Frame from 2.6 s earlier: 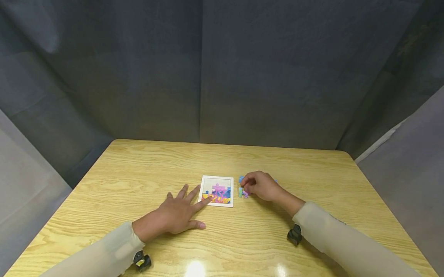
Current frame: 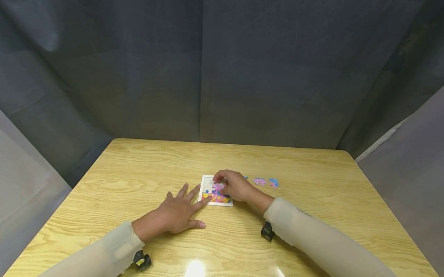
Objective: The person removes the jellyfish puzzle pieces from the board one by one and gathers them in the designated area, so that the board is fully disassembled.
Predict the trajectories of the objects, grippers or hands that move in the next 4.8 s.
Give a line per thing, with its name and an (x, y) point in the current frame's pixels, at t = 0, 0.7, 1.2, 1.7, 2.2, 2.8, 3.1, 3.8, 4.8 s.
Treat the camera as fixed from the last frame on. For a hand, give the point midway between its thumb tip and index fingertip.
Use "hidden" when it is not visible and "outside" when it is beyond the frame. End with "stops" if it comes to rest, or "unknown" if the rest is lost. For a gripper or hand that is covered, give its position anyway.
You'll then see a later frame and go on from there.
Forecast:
pink and purple puzzle piece: (218, 189) (218, 189) (217, 188) (218, 188) (217, 186) (217, 186) (218, 186) (230, 186) (257, 189)
right hand: (224, 186) (223, 187) (223, 186) (224, 185) (222, 186) (222, 185) (223, 185) (236, 185) (261, 185)

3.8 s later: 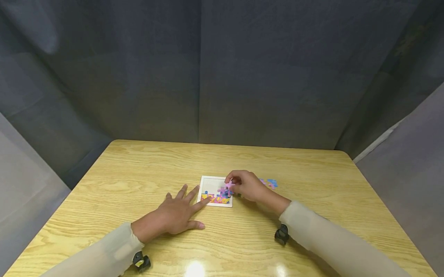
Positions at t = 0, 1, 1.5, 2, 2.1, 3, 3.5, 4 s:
pink and purple puzzle piece: (229, 187) (255, 189) (259, 192) (259, 195) (259, 195) (258, 197) hidden hidden
right hand: (235, 185) (260, 186) (264, 188) (264, 188) (264, 188) (253, 186) (242, 185) unknown

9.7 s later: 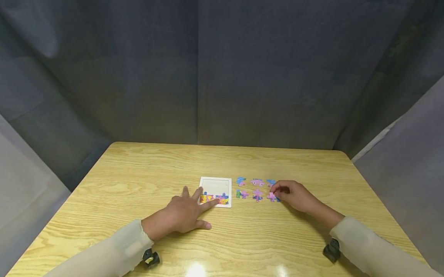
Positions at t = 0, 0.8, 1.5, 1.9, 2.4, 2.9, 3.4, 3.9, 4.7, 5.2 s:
left hand: (222, 211) (222, 211) (212, 215) (212, 215) unknown
right hand: (279, 192) (278, 190) (270, 185) (257, 184) (240, 185) (227, 187) (216, 189) (214, 190) stops

